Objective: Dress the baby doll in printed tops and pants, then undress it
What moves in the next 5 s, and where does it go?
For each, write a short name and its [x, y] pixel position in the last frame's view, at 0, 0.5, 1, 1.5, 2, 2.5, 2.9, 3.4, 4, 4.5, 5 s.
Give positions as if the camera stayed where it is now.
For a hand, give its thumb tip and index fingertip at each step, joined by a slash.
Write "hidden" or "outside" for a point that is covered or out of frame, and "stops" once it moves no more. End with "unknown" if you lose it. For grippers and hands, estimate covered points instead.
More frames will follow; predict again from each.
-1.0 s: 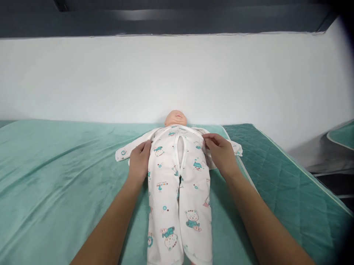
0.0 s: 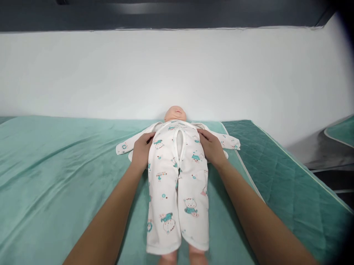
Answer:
white printed baby pants: [178, 173] [178, 172] [178, 182] [178, 200] [174, 204] [177, 197] [176, 197] [178, 198] [177, 204] [176, 203] [173, 211]
left hand: [156, 139]/[159, 133] [150, 185]/[158, 178] [151, 250]/[156, 243] outside outside outside outside/[188, 264] outside outside outside outside
right hand: [198, 134]/[192, 130] [216, 203]/[209, 189] [206, 251]/[197, 248] outside outside outside/[210, 260] outside outside outside outside outside

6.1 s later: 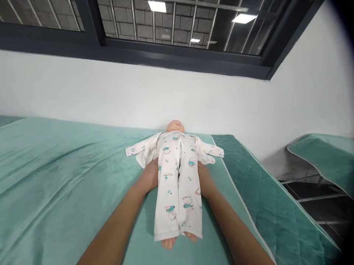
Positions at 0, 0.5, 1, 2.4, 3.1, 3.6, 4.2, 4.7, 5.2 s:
white printed baby pants: [179, 178] [180, 177] [179, 179] [177, 190] stops
white printed baby top: [175, 137] [175, 137] [175, 137] [177, 142] [177, 148] [175, 154] [177, 158] stops
left hand: [169, 171]/[172, 164] [172, 171]/[173, 168] [157, 181]/[158, 186] [141, 165]/[139, 169] [177, 164]/[177, 165] [170, 132]/[172, 133] [176, 126]/[177, 128] [176, 130]/[179, 131] [178, 130]/[180, 132]

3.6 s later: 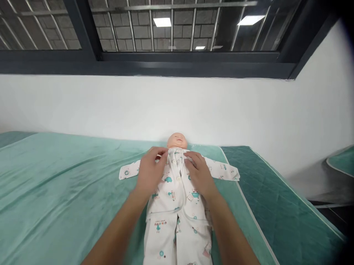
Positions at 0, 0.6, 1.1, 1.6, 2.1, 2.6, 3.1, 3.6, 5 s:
left hand: [167, 153]/[170, 153] [176, 143]/[178, 144] [177, 147]/[181, 148] [178, 148]/[182, 149] [183, 147]/[181, 150] [177, 150]/[179, 148] [181, 147]/[182, 151] [180, 151]/[182, 151] [177, 153]/[178, 156]
right hand: [188, 160]/[183, 155] [184, 159]/[183, 152] [182, 155]/[179, 149] [185, 154]/[181, 148] [184, 155]/[179, 148] [183, 155]/[180, 150] [183, 155]/[180, 149] [183, 156]/[182, 150] [183, 157]/[180, 159]

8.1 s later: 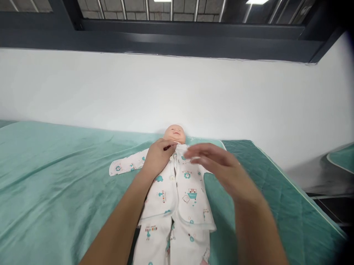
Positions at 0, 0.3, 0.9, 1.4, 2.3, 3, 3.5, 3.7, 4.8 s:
left hand: [175, 145]/[180, 144] [174, 146]/[180, 145] [174, 158]/[175, 161] [176, 160]/[178, 161] [177, 161]/[176, 161] [177, 163]/[177, 157] [176, 162]/[173, 157] [177, 163]/[172, 157] [174, 168]/[175, 157]
right hand: [191, 155]/[183, 147] [180, 156]/[175, 148] [178, 167]/[186, 171] [183, 165]/[183, 167] [178, 167]/[178, 163] [179, 170]/[178, 168] [175, 170]/[174, 163] [177, 170]/[175, 164] [182, 168]/[179, 161]

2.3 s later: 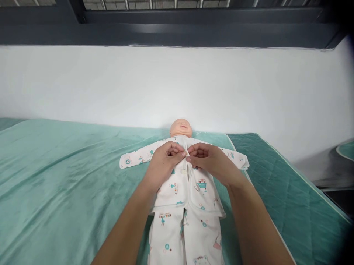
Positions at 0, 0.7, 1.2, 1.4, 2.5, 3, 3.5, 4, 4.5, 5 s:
left hand: [187, 152]/[185, 152] [186, 154]/[186, 149] [186, 153]/[182, 148] [186, 154]/[181, 148] [183, 159]/[184, 149] [183, 156]/[184, 151] [183, 153]/[190, 150] [186, 152]/[192, 149] [184, 152]/[193, 150] [186, 160]/[186, 164]
right hand: [188, 158]/[187, 154] [188, 161]/[187, 159] [185, 161]/[184, 154] [186, 161]/[184, 156] [191, 159]/[187, 153] [193, 157]/[189, 151] [191, 157]/[188, 152] [194, 163]/[192, 158] [190, 155]/[193, 157] [189, 168]/[200, 174]

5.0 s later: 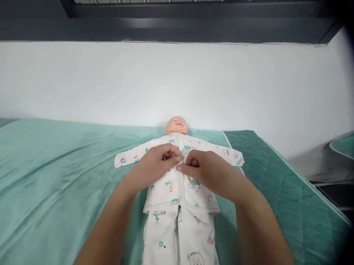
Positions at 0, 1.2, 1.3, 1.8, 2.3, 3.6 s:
left hand: [179, 158]/[180, 162] [181, 169]/[179, 169] [181, 169]/[177, 168] [179, 172]/[175, 169] [184, 172]/[178, 169] [179, 175]/[174, 181]
right hand: [182, 165]/[194, 171] [180, 165]/[186, 177] [180, 165]/[186, 178] [181, 163]/[185, 176] [181, 163]/[182, 169] [188, 162]/[184, 166]

